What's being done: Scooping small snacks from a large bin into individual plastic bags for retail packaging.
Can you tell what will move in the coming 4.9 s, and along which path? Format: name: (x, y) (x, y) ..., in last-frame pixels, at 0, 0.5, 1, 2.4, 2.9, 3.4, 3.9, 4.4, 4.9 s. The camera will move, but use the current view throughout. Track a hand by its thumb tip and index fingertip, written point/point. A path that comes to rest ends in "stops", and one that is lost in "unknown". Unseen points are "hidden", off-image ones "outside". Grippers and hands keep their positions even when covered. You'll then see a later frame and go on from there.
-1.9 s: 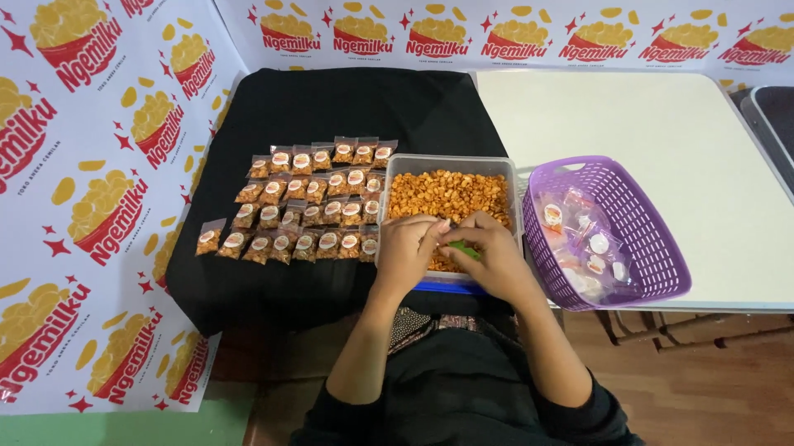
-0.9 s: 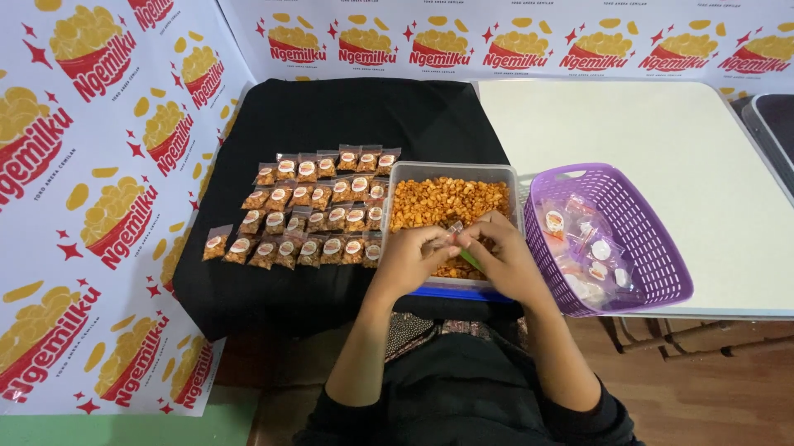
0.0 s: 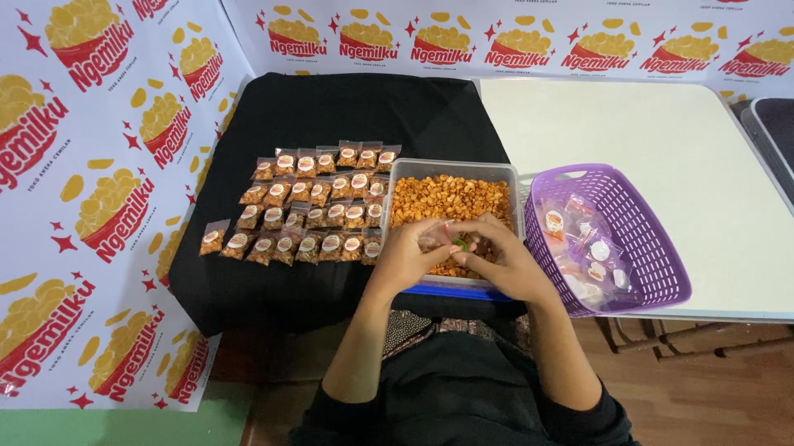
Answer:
green plastic scoop: (464, 244) (468, 256) (455, 246) (467, 255) (457, 249) (460, 247) (454, 246) (461, 224) (461, 241)
left hand: (459, 246)/(454, 221) (456, 240)/(439, 206) (459, 259)/(456, 211) (458, 260)/(461, 217) (471, 256)/(458, 234) (446, 223)/(439, 234) (446, 225)/(439, 227) (450, 226)/(442, 225) (453, 229)/(446, 228)
right hand: (457, 255)/(447, 223) (452, 260)/(448, 247) (459, 238)/(464, 244) (460, 236)/(474, 271) (473, 244)/(454, 239) (460, 250)/(470, 245) (460, 248)/(464, 246) (476, 239)/(471, 220) (464, 243)/(465, 240)

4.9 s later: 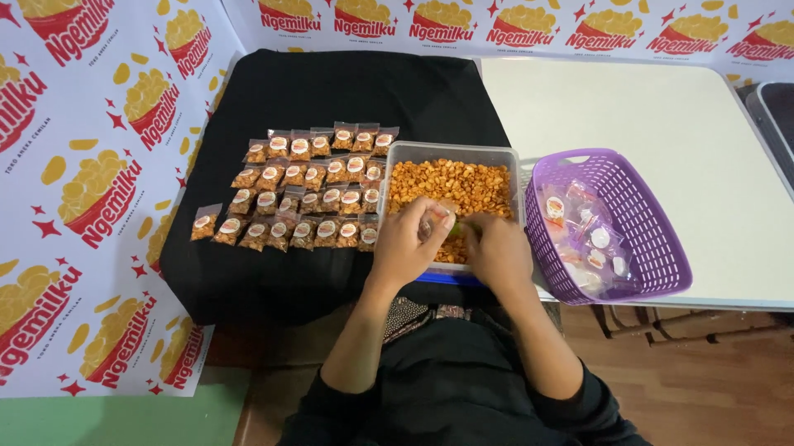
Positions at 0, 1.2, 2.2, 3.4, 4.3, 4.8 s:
green plastic scoop: (460, 229) (471, 204) (459, 218) (481, 206) (461, 212) (455, 233)
small clear plastic bag with label: (434, 221) (433, 218) (425, 207) (437, 218) (426, 204) (422, 205)
left hand: (453, 216)/(446, 215) (456, 220)/(439, 216) (428, 205)/(433, 211) (457, 219)/(443, 212) (432, 201)/(436, 196) (428, 199)/(434, 195)
right hand: (463, 231)/(464, 228) (501, 212)/(486, 198) (467, 224)/(466, 218) (518, 203)/(497, 205) (476, 217)/(473, 208) (467, 226)/(467, 226)

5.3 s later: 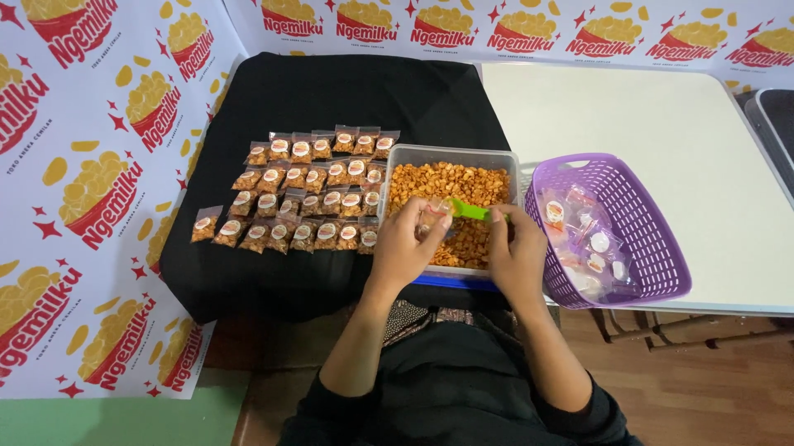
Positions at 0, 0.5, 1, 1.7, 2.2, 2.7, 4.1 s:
green plastic scoop: (468, 209) (472, 203) (462, 203) (453, 238) (461, 220) (476, 208) (462, 218)
left hand: (455, 219)/(441, 212) (457, 227)/(439, 219) (457, 223)/(438, 213) (435, 210)/(432, 217) (446, 214)/(436, 215) (458, 230)/(438, 224) (420, 208)/(418, 216)
right hand: (494, 212)/(482, 213) (504, 213)/(492, 202) (492, 219)/(485, 208) (464, 238)/(463, 233) (482, 217)/(479, 219) (508, 210)/(499, 203) (474, 229)/(469, 220)

